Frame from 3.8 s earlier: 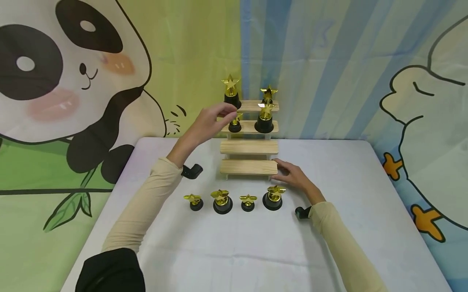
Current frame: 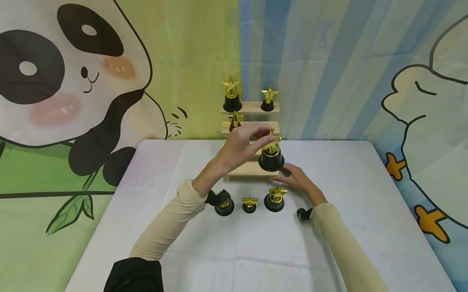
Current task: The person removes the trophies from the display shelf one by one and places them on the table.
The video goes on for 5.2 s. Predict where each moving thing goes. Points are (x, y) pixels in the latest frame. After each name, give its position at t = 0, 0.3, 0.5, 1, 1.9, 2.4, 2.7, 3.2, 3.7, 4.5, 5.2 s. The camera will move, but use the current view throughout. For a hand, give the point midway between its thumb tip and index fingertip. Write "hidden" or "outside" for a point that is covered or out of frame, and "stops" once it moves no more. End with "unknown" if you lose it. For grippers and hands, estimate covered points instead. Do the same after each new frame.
large gold star trophy: (271, 156) (275, 177) (277, 188) (280, 215) (282, 227) stops
left hand: (273, 137) (278, 162) (280, 175) (286, 207) (288, 222) (287, 222) (287, 222) (282, 221) (254, 198) (227, 117) (234, 112)

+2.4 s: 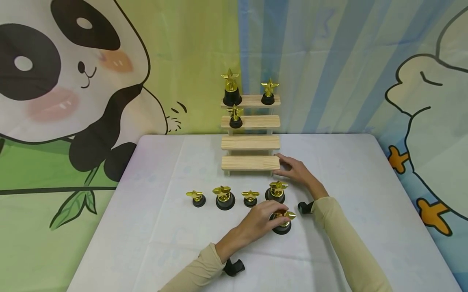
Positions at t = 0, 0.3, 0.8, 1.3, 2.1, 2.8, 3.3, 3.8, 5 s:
small gold star trophy: (235, 118) (235, 118) (235, 118) (235, 118) (235, 118) (236, 118) (236, 118) (239, 128) (252, 201)
left hand: (288, 217) (288, 217) (282, 216) (254, 193) (226, 111) (234, 107) (234, 106) (236, 115) (252, 196)

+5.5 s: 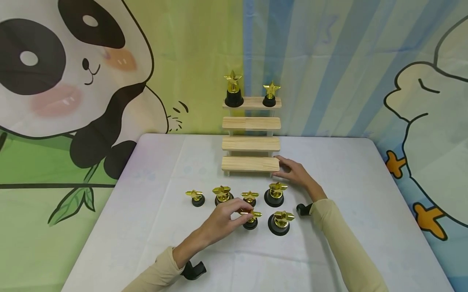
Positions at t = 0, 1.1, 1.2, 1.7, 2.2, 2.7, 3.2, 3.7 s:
left hand: (251, 217) (252, 223) (252, 223) (252, 223) (245, 210) (230, 169) (242, 127) (264, 91)

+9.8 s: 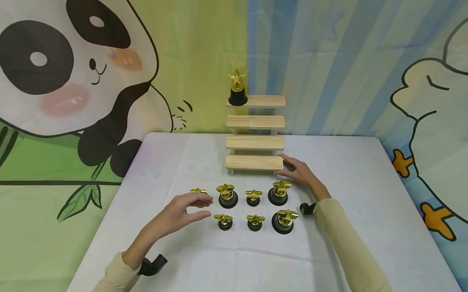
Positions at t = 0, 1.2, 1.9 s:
left hand: (210, 210) (217, 100) (235, 69)

